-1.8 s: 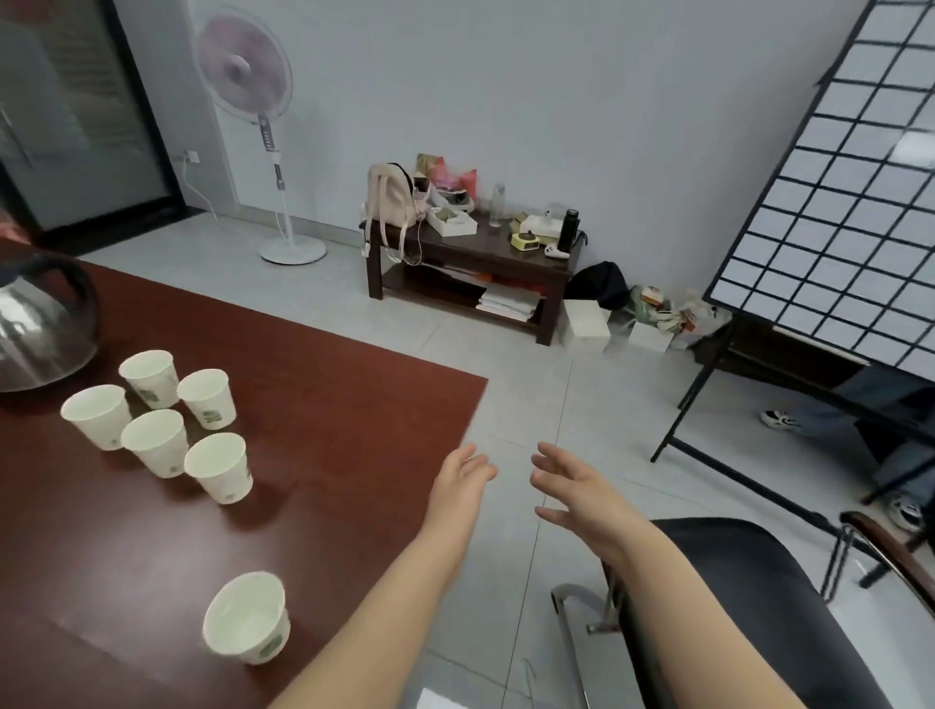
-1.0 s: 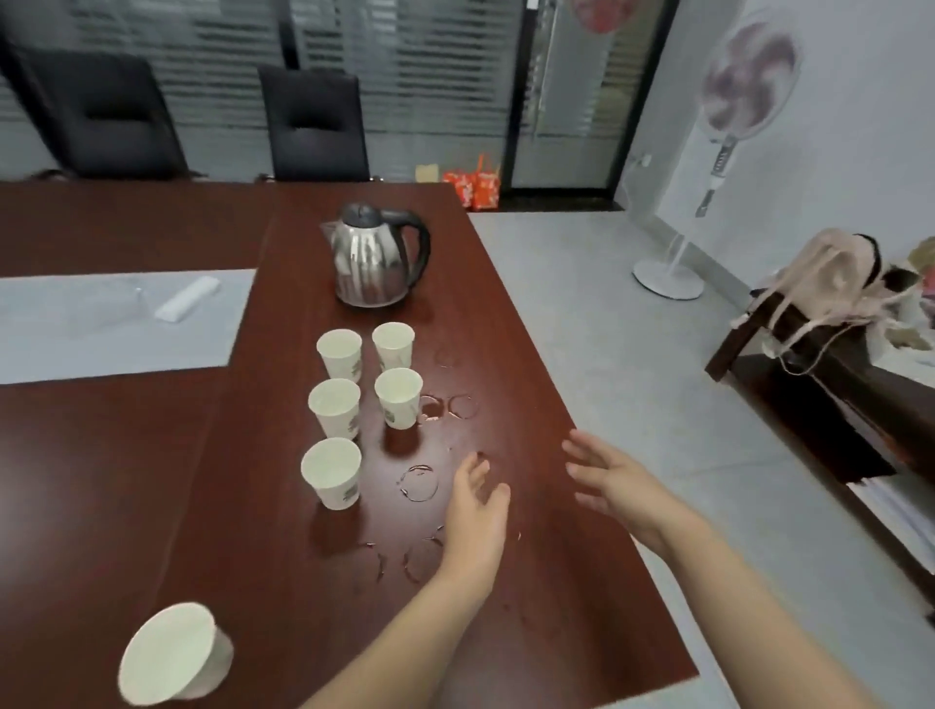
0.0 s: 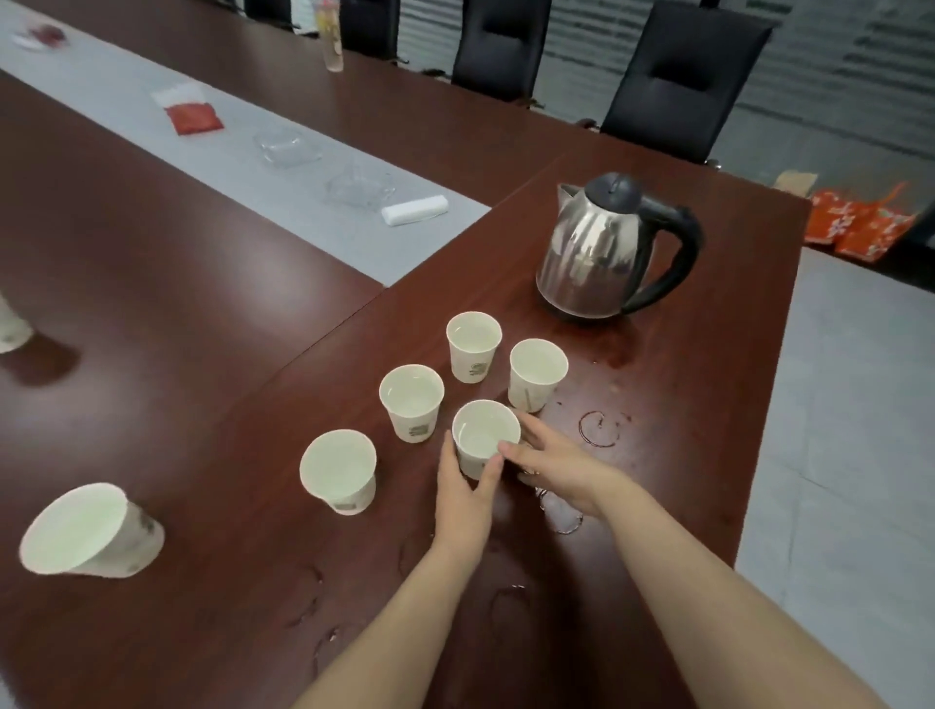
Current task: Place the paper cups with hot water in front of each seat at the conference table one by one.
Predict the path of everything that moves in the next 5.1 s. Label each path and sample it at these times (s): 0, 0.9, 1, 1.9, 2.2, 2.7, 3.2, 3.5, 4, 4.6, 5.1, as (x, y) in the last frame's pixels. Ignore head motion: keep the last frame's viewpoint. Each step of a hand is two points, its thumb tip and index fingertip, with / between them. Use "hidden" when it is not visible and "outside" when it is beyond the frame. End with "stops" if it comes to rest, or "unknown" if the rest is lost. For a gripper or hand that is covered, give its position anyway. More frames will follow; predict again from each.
white paper cup with green logo: (484, 437) (485, 466) (479, 479) (354, 586) (335, 587) (327, 585) (303, 590) (299, 593) (313, 605) (648, 678) outside
white paper cup with green logo: (340, 471) (340, 471) (340, 471) (340, 471) (345, 473) (343, 475) (344, 485) (357, 495) (402, 528) (748, 615) outside
left hand: (506, 446)/(460, 422) (512, 474)/(482, 440) (513, 490)/(474, 449) (404, 599)/(334, 561) (383, 598)/(311, 563) (378, 595)/(303, 567) (352, 600)/(279, 570) (353, 597)/(274, 577) (383, 635)/(296, 581) outside/(617, 588) outside
right hand: (493, 442)/(494, 409) (488, 469)/(472, 442) (484, 484)/(466, 455) (354, 502)/(375, 438) (328, 516)/(341, 430) (325, 517)/(331, 450) (328, 523)/(334, 455) (341, 531)/(340, 463) (369, 577)/(378, 484) (712, 662)/(710, 542) outside

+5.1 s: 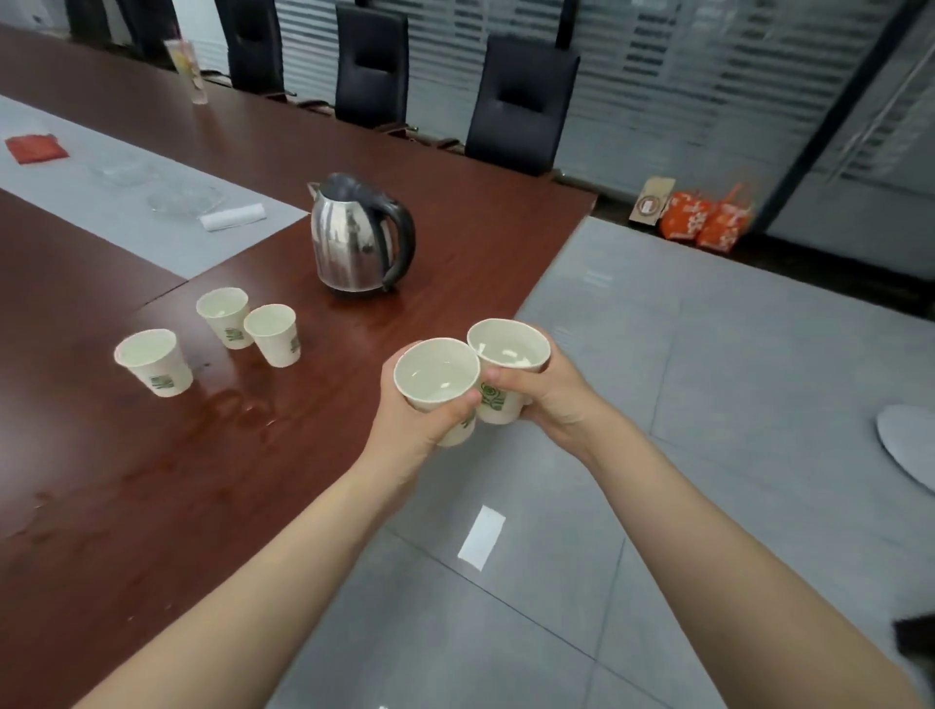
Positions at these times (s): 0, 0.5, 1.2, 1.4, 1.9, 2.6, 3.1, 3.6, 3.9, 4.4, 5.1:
white paper cup with green logo: (440, 386) (574, 290) (630, 171) (627, 153) (600, 113) (520, 110) (487, 129) (454, 161) stops
white paper cup with green logo: (507, 367) (642, 276) (674, 157) (671, 133) (624, 103) (547, 72) (503, 80) (471, 104) (464, 113) (469, 105) (514, 21)
left hand: (483, 397)/(444, 350) (621, 285)/(566, 268) (665, 161)/(629, 165) (660, 146)/(620, 149) (619, 107)/(600, 97) (539, 94)/(509, 101) (494, 115)/(485, 118) (462, 147)/(453, 153) (464, 143)/(449, 155) (473, 136)/(461, 146) (515, 10)/(504, 21)
right hand: (481, 379)/(486, 334) (620, 287)/(626, 256) (664, 160)/(659, 146) (663, 139)/(655, 126) (618, 115)/(614, 94) (550, 78)/(534, 68) (509, 85)/(490, 78) (481, 106)/(456, 107) (474, 114)/(449, 117) (480, 106)/(454, 110) (520, 27)/(497, 21)

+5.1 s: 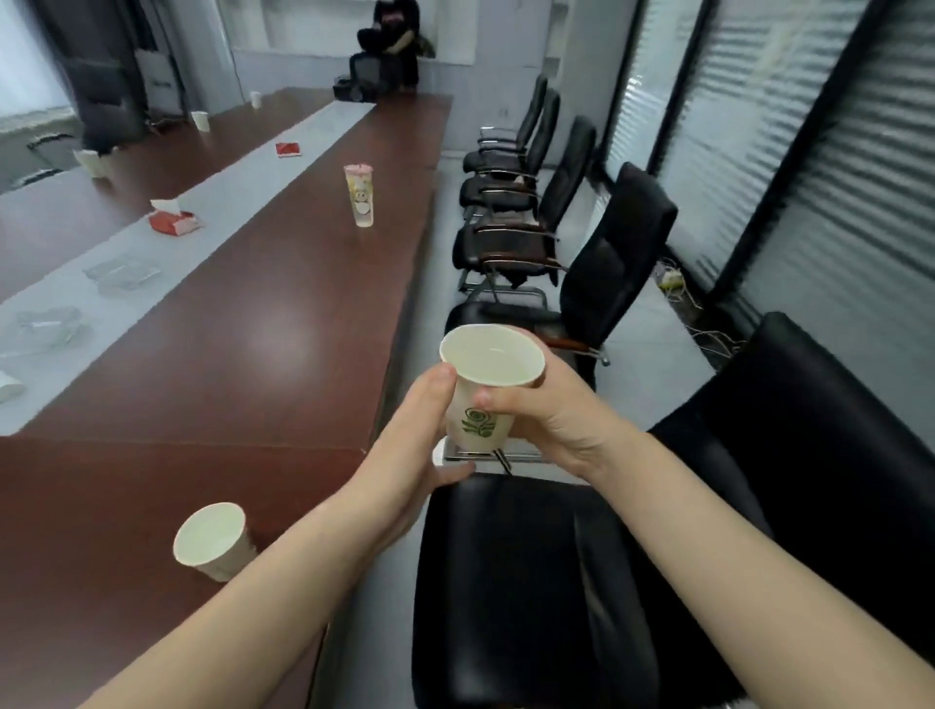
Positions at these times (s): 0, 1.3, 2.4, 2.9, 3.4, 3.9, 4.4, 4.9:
white paper cup with green logo: (489, 383) outside (839, 230) (638, 187) (495, 172) (398, 206) (370, 243) (368, 250)
left hand: (456, 361)/(481, 357) outside (835, 219)/(844, 220) (638, 171)/(628, 180) (492, 157)/(484, 169) (392, 200)/(388, 197) (364, 240)/(361, 232) (362, 241)/(354, 243)
right hand: (467, 418)/(462, 347) outside (879, 222)/(836, 211) (664, 177)/(639, 168) (520, 156)/(484, 157) (416, 197)/(384, 198) (384, 243)/(359, 235) (385, 252)/(360, 245)

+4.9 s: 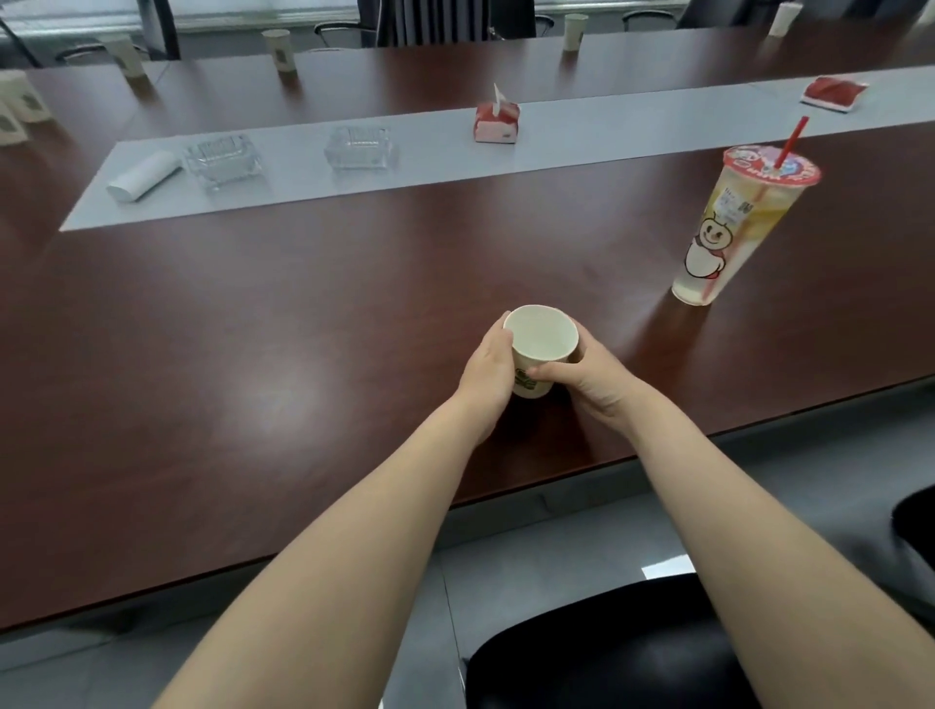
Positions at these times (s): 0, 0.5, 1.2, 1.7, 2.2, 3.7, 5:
left hand: (508, 325)/(520, 313) (405, 207)/(385, 208) unknown
right hand: (520, 390)/(523, 328) (493, 233)/(552, 161) unknown

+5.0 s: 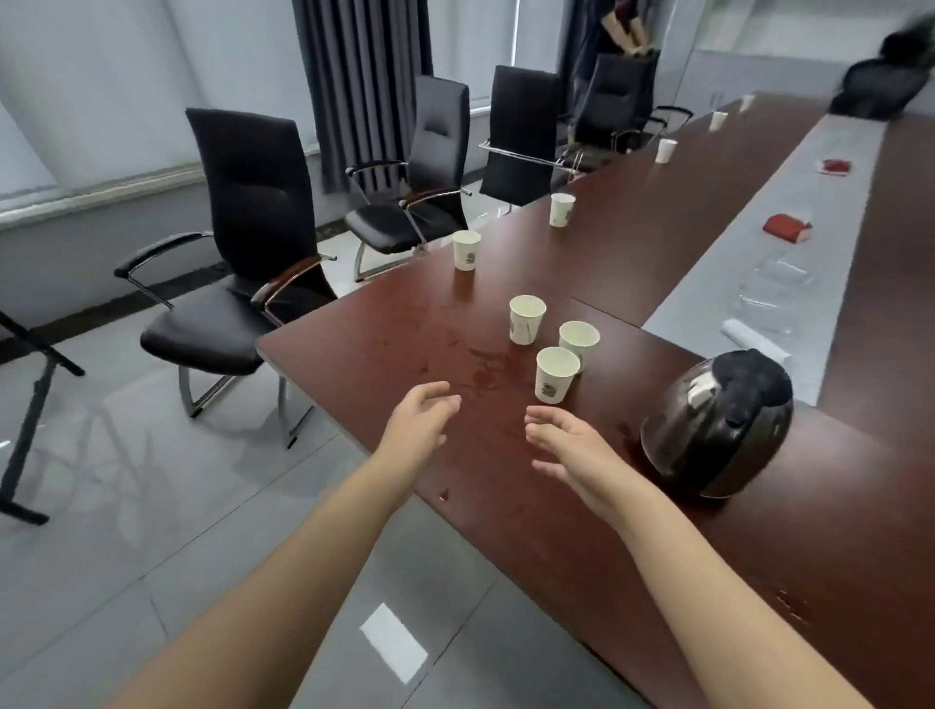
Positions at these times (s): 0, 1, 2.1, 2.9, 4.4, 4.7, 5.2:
white paper cup with green logo: (579, 344) (579, 344) (580, 344) (576, 330) (685, 517) outside hidden
white paper cup with green logo: (555, 374) (557, 371) (566, 380) (583, 385) (741, 654) outside hidden
left hand: (453, 399)/(451, 386) (564, 336)/(559, 327) (591, 359)/(583, 346) (589, 341)/(584, 323) (708, 568)/(718, 508) outside unknown
right hand: (526, 426)/(522, 409) (530, 368)/(569, 364) (539, 373)/(575, 365) (557, 380)/(593, 370) (669, 621)/(780, 624) outside unknown

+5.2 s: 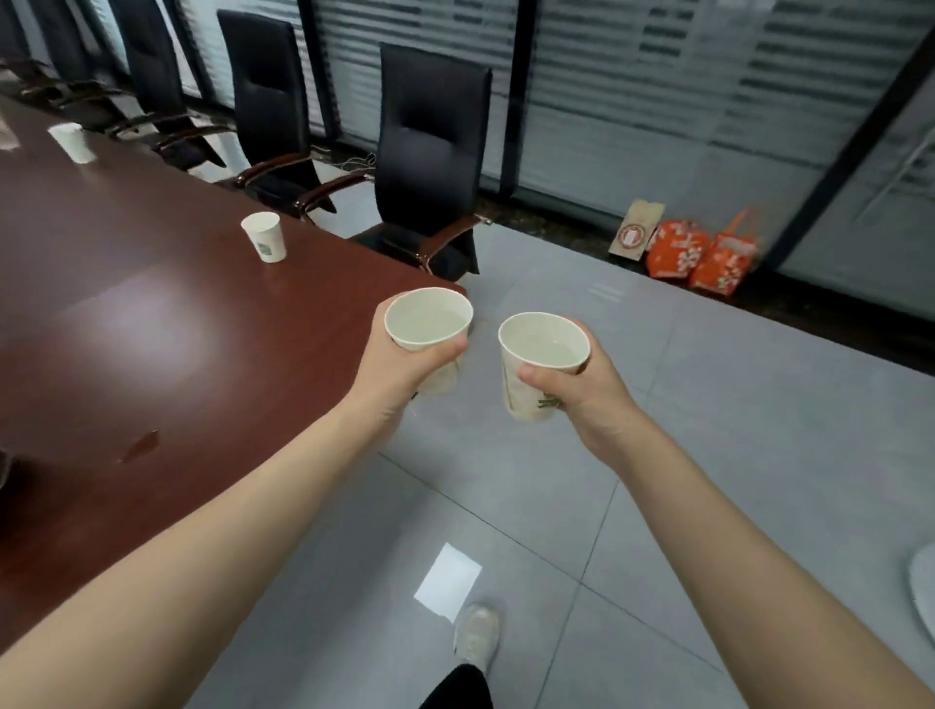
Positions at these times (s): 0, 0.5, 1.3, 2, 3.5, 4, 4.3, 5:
white paper cup with green logo: (430, 335) (538, 201) (571, 88) (551, 44) (424, 2) outside outside outside
white paper cup with green logo: (542, 361) (611, 208) (619, 96) (588, 40) outside outside outside outside
left hand: (466, 346)/(436, 305) (568, 203)/(541, 185) (593, 81)/(572, 82) (568, 34)/(546, 39) outside/(411, 1) outside outside outside
right hand: (516, 374)/(534, 327) (594, 205)/(605, 188) (610, 91)/(611, 86) (580, 43)/(582, 33) outside outside outside outside

